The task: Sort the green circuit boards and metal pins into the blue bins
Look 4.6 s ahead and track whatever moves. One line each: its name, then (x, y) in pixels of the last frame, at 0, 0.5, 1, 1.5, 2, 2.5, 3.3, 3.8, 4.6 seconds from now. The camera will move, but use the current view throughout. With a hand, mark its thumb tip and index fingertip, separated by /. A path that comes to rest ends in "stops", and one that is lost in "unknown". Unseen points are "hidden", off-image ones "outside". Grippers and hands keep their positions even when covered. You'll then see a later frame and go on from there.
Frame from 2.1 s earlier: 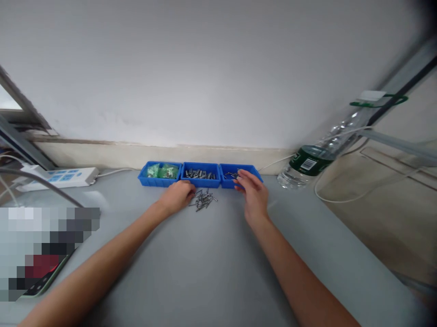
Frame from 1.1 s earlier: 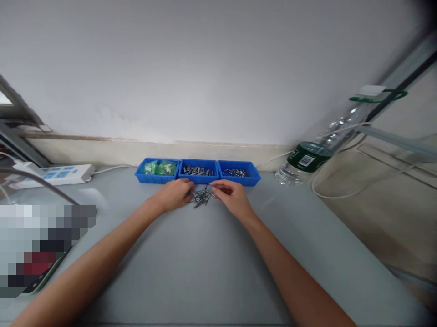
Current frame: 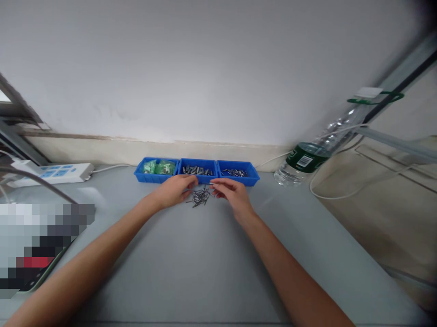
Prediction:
metal pin: hidden hidden (198, 191) (207, 184) hidden hidden hidden hidden hidden
left hand: (191, 191)/(196, 189) (188, 195)/(188, 198) (193, 192)/(191, 193) (191, 192)/(194, 192) (192, 194)/(191, 196) (191, 194)/(189, 194) (190, 192)/(189, 196) (190, 194)/(190, 195) (197, 192)/(193, 194)
right hand: (213, 184)/(211, 181) (221, 182)/(218, 176) (203, 195)/(201, 190) (212, 185)/(209, 183) (223, 182)/(221, 172) (202, 197)/(199, 191) (225, 181)/(227, 167) (215, 188)/(211, 180) (205, 194)/(202, 188)

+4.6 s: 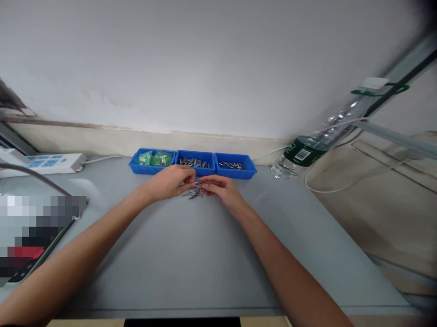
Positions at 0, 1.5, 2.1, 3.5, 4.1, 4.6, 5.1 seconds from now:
metal pin: hidden hidden hidden (197, 210) (197, 210) (196, 194) (197, 183)
left hand: (193, 184)/(190, 186) (184, 189)/(188, 189) (188, 188)/(188, 190) (185, 189)/(183, 194) (191, 203)/(193, 202) (188, 200)/(187, 203) (188, 188)/(186, 191)
right hand: (202, 186)/(199, 180) (204, 184)/(201, 180) (200, 188)/(198, 182) (198, 192)/(195, 187) (218, 173)/(219, 163) (217, 176)/(215, 168) (201, 188)/(199, 182)

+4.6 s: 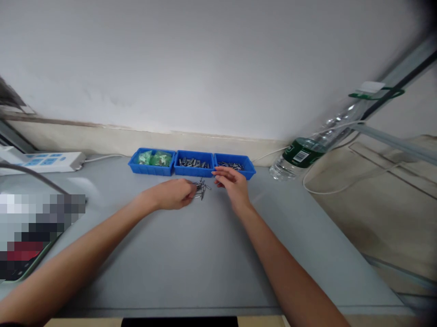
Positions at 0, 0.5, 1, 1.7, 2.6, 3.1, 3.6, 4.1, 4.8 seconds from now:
metal pin: (195, 193) (197, 183) (207, 176) hidden hidden hidden hidden hidden hidden
left hand: (187, 200)/(186, 203) (187, 188)/(185, 191) (190, 193)/(190, 192) (187, 191)/(186, 192) (188, 190)/(188, 189) (186, 190)/(184, 193) (185, 190)/(186, 192) (192, 187)/(190, 187) (187, 187)/(186, 189)
right hand: (216, 176)/(215, 168) (200, 188)/(198, 182) (215, 174)/(212, 171) (217, 176)/(213, 171) (216, 176)/(212, 171) (226, 173)/(223, 163) (204, 185)/(199, 179) (201, 186)/(198, 183) (220, 175)/(217, 170)

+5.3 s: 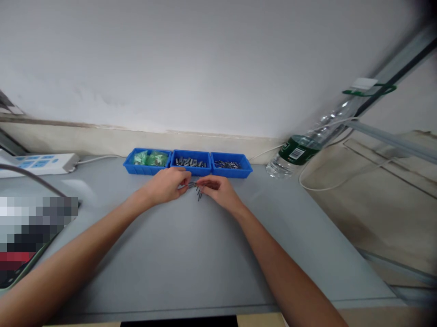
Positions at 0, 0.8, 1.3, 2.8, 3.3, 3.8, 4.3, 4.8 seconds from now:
left hand: (184, 186)/(184, 188) (188, 187)/(190, 190) (183, 188)/(187, 188) (188, 189)/(188, 193) (190, 186)/(190, 188) (192, 195)/(198, 197) (191, 192)/(190, 194) (191, 186)/(189, 188)
right hand: (198, 188)/(196, 184) (217, 171)/(217, 163) (214, 174)/(213, 166) (214, 175)/(211, 169) (198, 188)/(196, 185) (221, 173)/(217, 164) (216, 175)/(212, 168) (199, 188)/(197, 183)

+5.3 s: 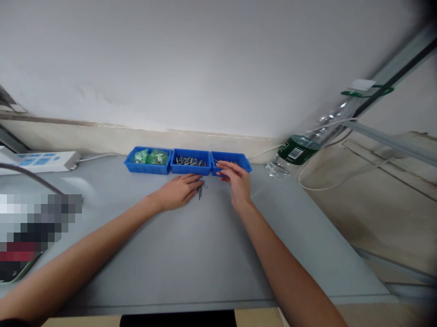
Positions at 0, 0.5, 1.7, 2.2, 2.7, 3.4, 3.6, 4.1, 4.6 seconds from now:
left hand: (196, 190)/(204, 184) (190, 189)/(196, 190) (189, 180)/(191, 177) (193, 180)/(193, 177) (190, 191)/(188, 191) (187, 185)/(186, 186) (192, 184)/(190, 185) (190, 192)/(189, 194) (184, 187)/(183, 188)
right hand: (221, 169)/(218, 163) (201, 190)/(199, 185) (201, 185)/(198, 181) (203, 180)/(201, 177) (225, 169)/(223, 161) (205, 180)/(202, 174) (199, 186)/(197, 181) (219, 170)/(216, 163) (213, 173)/(209, 171)

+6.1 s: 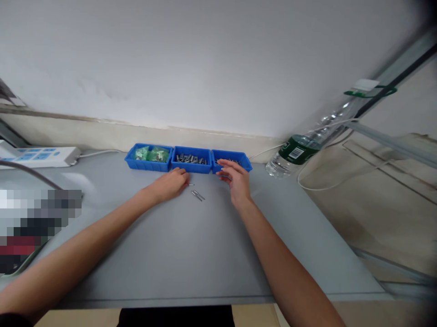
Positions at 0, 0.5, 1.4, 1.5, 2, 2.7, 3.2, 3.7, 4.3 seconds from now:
metal pin: (196, 196) (196, 196) (195, 193) (198, 192) (195, 184) hidden hidden hidden hidden
metal pin: (199, 194) (199, 194) (199, 194) (199, 194) (199, 194) (202, 195) (198, 190) (194, 180) (193, 179)
left hand: (188, 182)/(185, 186) (192, 183)/(189, 184) (191, 192)/(192, 195) (192, 191)/(192, 193) (192, 185)/(188, 184) (197, 196)/(199, 194) (193, 187)/(192, 190) (191, 180)/(190, 182) (189, 180)/(191, 178)
right hand: (223, 168)/(220, 162) (201, 182)/(199, 177) (223, 168)/(219, 162) (218, 170)/(214, 166) (201, 186)/(197, 182) (224, 166)/(222, 158) (214, 171)/(211, 167) (199, 184)/(197, 180) (201, 178)/(198, 178)

